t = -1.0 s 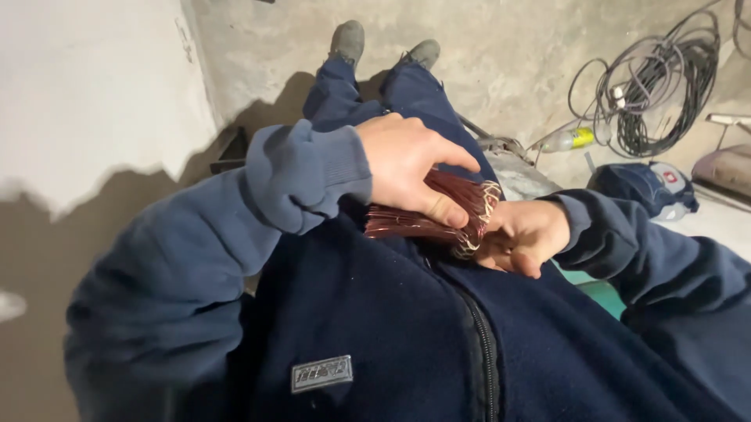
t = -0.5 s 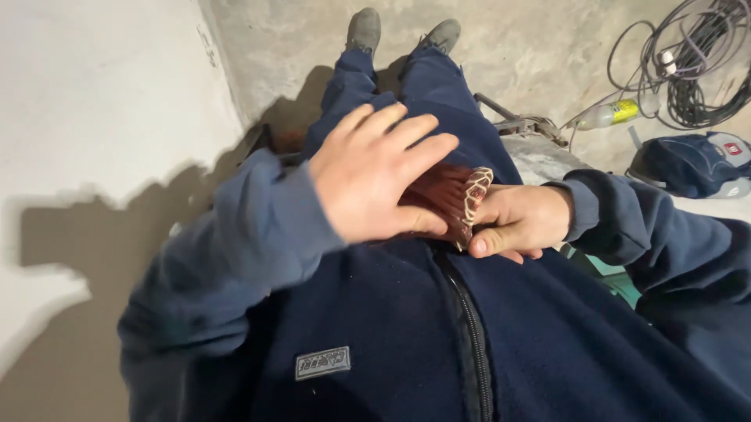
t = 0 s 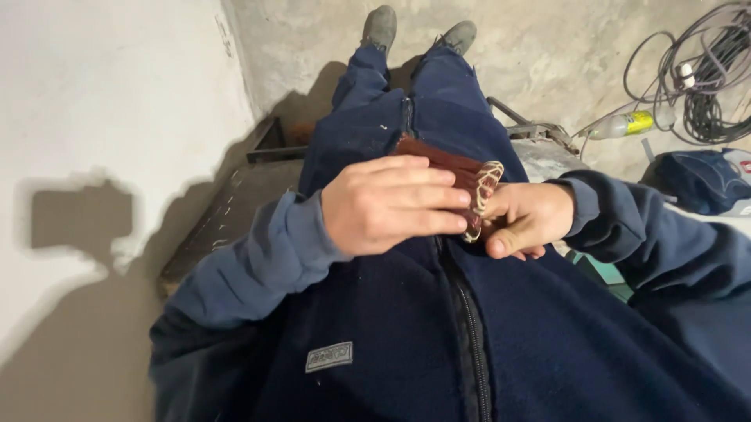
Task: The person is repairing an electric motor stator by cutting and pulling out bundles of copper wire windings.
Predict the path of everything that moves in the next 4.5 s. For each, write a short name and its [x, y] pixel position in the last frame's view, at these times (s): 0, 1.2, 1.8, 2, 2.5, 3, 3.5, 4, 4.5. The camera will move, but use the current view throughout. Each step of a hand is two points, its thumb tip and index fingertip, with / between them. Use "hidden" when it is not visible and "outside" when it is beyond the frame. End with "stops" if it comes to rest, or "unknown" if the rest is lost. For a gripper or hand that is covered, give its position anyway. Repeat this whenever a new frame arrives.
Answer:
copper wire winding bundle laced with string: [452, 178] [449, 181] [443, 176] [443, 176] [439, 173] [426, 169] [425, 153] [426, 138] [427, 150]
left hand: [426, 218]/[456, 219] [395, 231]/[393, 222] [400, 215]/[400, 196] [400, 211]/[394, 203] [393, 223]/[371, 214] [395, 266]/[376, 259] [376, 280]/[361, 280] [368, 236]/[350, 240] [304, 212]/[293, 184]
right hand: [492, 250]/[477, 248] [540, 257]/[444, 223] [517, 260]/[474, 244] [508, 263]/[455, 241] [481, 259]/[447, 228] [461, 237]/[449, 215] [459, 199]/[457, 174] [459, 165]/[468, 155] [454, 195]/[458, 168]

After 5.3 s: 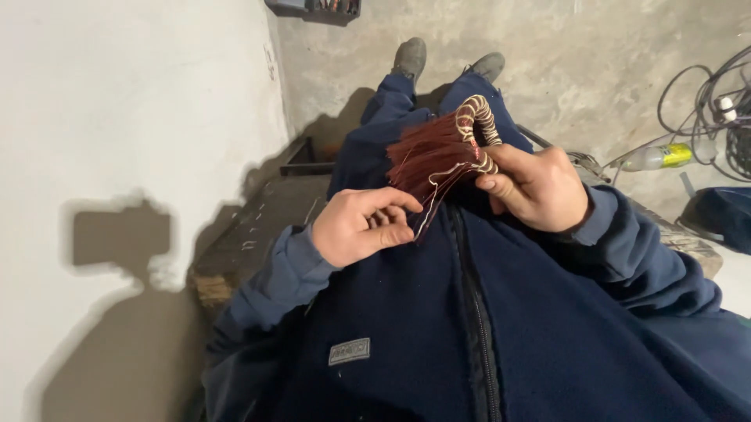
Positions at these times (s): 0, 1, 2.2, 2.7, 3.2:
copper wire winding bundle laced with string: [444, 148] [440, 147] [461, 150] [442, 173] [443, 191]
left hand: [411, 236]/[412, 216] [425, 212]/[394, 216] [387, 197]/[388, 208] [414, 187]/[427, 179] [411, 171]/[433, 154]
right hand: [480, 179]/[474, 160] [477, 178]/[476, 161] [508, 157]/[489, 155] [474, 219]/[476, 191] [469, 254]/[457, 221]

